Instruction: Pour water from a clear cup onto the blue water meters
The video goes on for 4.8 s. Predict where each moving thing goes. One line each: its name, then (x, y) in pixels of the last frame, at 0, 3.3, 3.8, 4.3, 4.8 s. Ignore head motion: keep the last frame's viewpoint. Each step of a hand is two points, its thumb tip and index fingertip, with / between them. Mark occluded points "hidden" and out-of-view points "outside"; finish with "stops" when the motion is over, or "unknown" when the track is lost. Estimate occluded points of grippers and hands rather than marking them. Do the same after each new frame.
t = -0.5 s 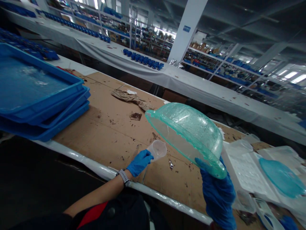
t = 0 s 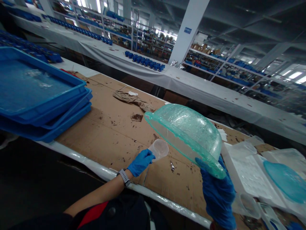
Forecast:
translucent green plastic basin: (186, 135) (181, 142) (191, 138) (185, 136) (190, 132)
clear plastic measuring cup: (159, 150) (163, 153) (166, 152) (167, 155) (169, 154)
left hand: (155, 154)/(153, 158) (161, 156)/(155, 160) (163, 156)/(159, 158) (166, 159)/(159, 158) (168, 160)/(160, 160)
right hand: (204, 170)/(211, 157) (200, 172)/(203, 166) (205, 171)/(210, 165) (207, 171)/(211, 162) (207, 172)/(212, 164)

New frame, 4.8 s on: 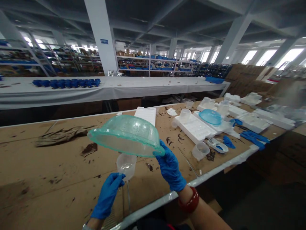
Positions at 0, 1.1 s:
translucent green plastic basin: (127, 135) (136, 139)

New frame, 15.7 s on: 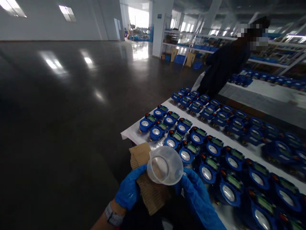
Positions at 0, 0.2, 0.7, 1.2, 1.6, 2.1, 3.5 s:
clear plastic measuring cup: (165, 166) (157, 151) (175, 148) (187, 152) (202, 166) (252, 186) (256, 165)
torn brown cardboard piece: (149, 188) (144, 166) (158, 158) (166, 161) (170, 167) (171, 170) (181, 168)
right hand: (183, 175)/(178, 175) (170, 159)/(168, 162) (186, 154)/(183, 166) (200, 163)/(199, 160) (219, 179)/(222, 175) (277, 204)/(279, 206) (273, 171)/(272, 166)

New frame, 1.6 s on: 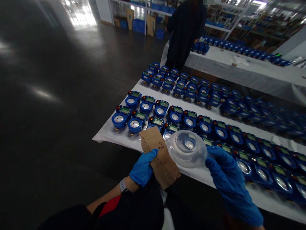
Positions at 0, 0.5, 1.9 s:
clear plastic measuring cup: (187, 149) (226, 150) (223, 128)
torn brown cardboard piece: (159, 157) (161, 159) (168, 153)
left hand: (156, 150)/(157, 146) (157, 153)/(156, 147) (165, 151)/(160, 143)
right hand: (204, 157)/(205, 151) (244, 159)/(243, 157) (235, 130)/(233, 125)

